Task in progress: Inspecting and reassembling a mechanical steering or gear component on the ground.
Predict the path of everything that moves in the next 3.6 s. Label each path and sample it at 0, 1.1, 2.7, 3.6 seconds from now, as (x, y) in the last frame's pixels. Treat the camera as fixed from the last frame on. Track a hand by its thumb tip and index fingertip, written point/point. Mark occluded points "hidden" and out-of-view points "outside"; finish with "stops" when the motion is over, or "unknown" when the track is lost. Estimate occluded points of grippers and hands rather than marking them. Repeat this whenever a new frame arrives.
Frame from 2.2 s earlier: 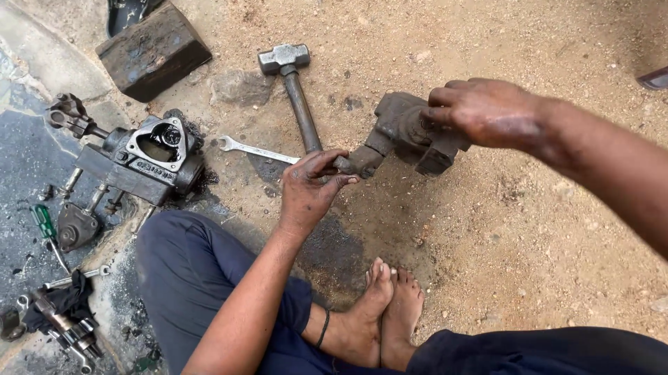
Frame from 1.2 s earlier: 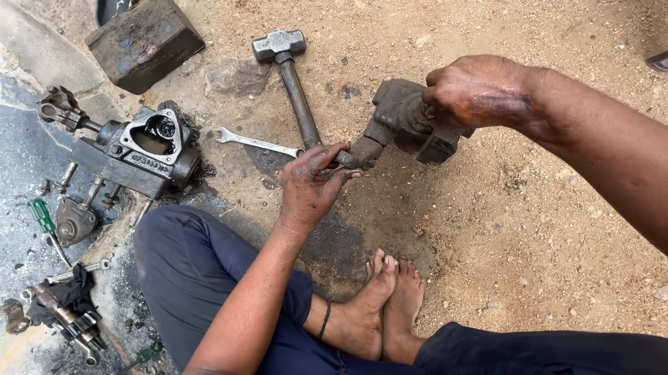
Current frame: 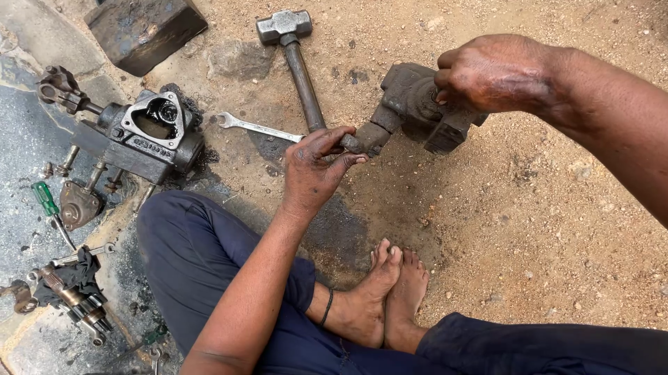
grimy steering gearbox with curved arm: (414, 104) (417, 105) (412, 109) (421, 119)
left hand: (365, 159)/(354, 128) (362, 158)/(349, 125) (369, 163)/(363, 161) (375, 163)/(367, 161)
right hand: (452, 95)/(453, 82) (459, 91)/(451, 79) (454, 99)/(434, 86) (512, 107)/(504, 98)

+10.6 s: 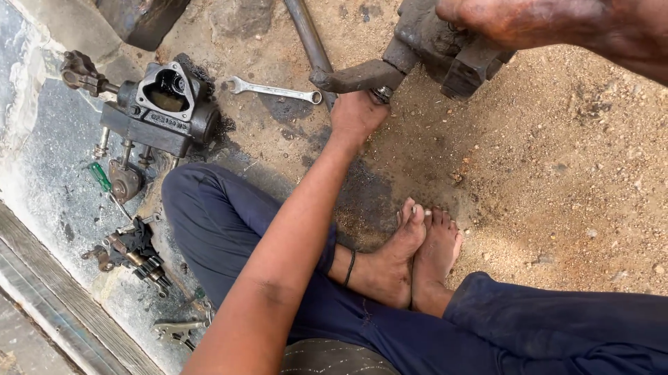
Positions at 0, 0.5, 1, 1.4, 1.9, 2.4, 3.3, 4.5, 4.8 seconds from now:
grimy steering gearbox with curved arm: (436, 40) (436, 48) (439, 55) (426, 64) (439, 63) stops
left hand: (381, 107)/(370, 94) (374, 109)/(379, 114) (358, 94)/(374, 113) (351, 81)/(362, 114) (372, 109)/(363, 100) (369, 101)/(369, 102) (386, 122)/(372, 97) (373, 122)/(364, 114) (374, 126)/(362, 124)

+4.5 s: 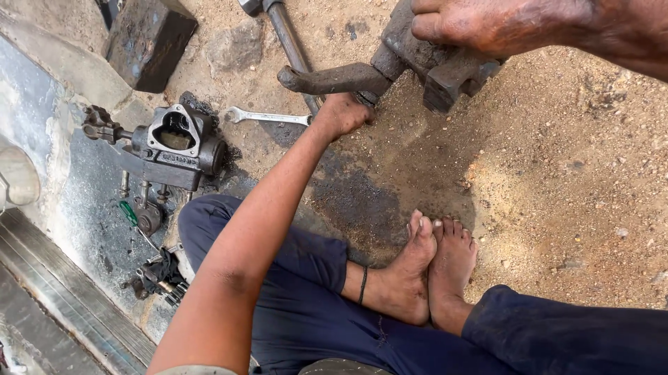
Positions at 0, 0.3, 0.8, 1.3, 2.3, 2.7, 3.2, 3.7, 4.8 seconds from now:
grimy steering gearbox with curved arm: (420, 48) (420, 47) (420, 47) (420, 50) (412, 28) (414, 31) (412, 31) (412, 25) (408, 21)
left hand: (369, 117)/(360, 111) (370, 120)/(358, 120) (384, 109)/(364, 85) (373, 109)/(363, 82) (373, 113)/(362, 83) (378, 120)/(376, 109) (371, 117)/(368, 100) (371, 110)/(361, 92) (368, 104)/(359, 80)
right hand: (441, 35)/(434, 30) (448, 33)/(436, 32) (445, 41)/(431, 24) (432, 40)/(416, 41) (292, 110)/(264, 57) (295, 104)/(283, 80) (316, 110)/(289, 97) (321, 108)/(291, 90) (329, 100)/(308, 93)

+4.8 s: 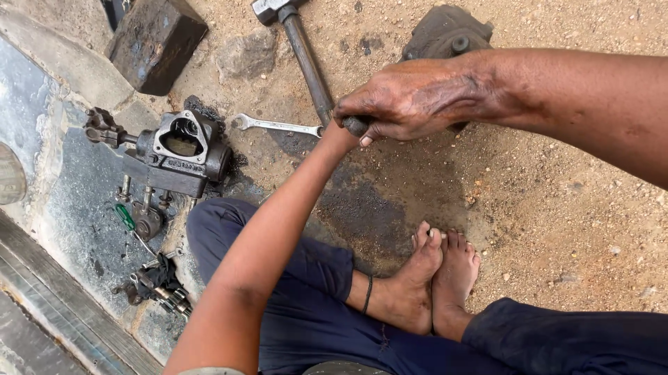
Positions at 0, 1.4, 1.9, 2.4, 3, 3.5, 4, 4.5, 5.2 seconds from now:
grimy steering gearbox with curved arm: (444, 54) (444, 55) (430, 38) (423, 73) (430, 62) (430, 62) (430, 54) (437, 57) (428, 53)
left hand: (387, 127)/(378, 101) (384, 113)/(380, 107) (386, 114)/(379, 103) (387, 126)/(373, 109) (375, 110)/(372, 102) (378, 117)/(373, 111) (368, 112)/(363, 99) (372, 114)/(366, 114) (369, 122)/(351, 99)
right hand: (365, 131)/(343, 122) (366, 143)/(356, 133) (389, 143)/(368, 134) (391, 89)/(412, 51) (454, 136)/(445, 98) (458, 140)/(448, 98) (466, 139)/(451, 103) (469, 146)/(451, 112) (466, 127)/(464, 86)

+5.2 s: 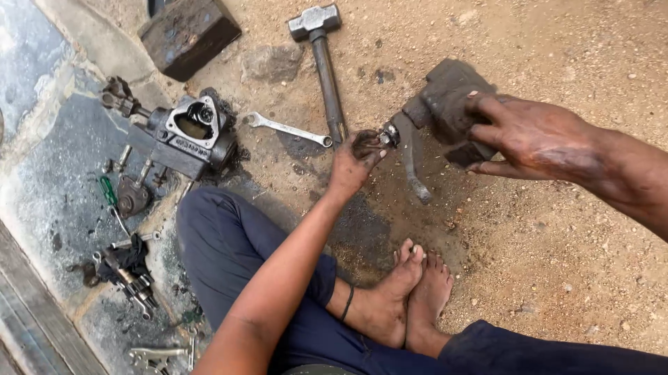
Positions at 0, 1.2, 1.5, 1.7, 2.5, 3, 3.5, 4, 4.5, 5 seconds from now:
left hand: (385, 155)/(371, 133) (406, 169)/(385, 116) (415, 178)/(392, 125) (417, 174)/(393, 124) (401, 165)/(384, 140) (377, 136)/(381, 148) (368, 131)/(356, 117) (370, 130)/(359, 117) (369, 131)/(359, 117) (368, 124)/(359, 113)
right hand: (477, 173)/(477, 139) (487, 187)/(470, 132) (480, 182)/(464, 128) (487, 181)/(470, 129) (480, 159)/(488, 133) (479, 177)/(479, 147) (490, 139)/(468, 119) (501, 106)/(473, 96) (497, 108)/(477, 99) (492, 126)/(468, 105)

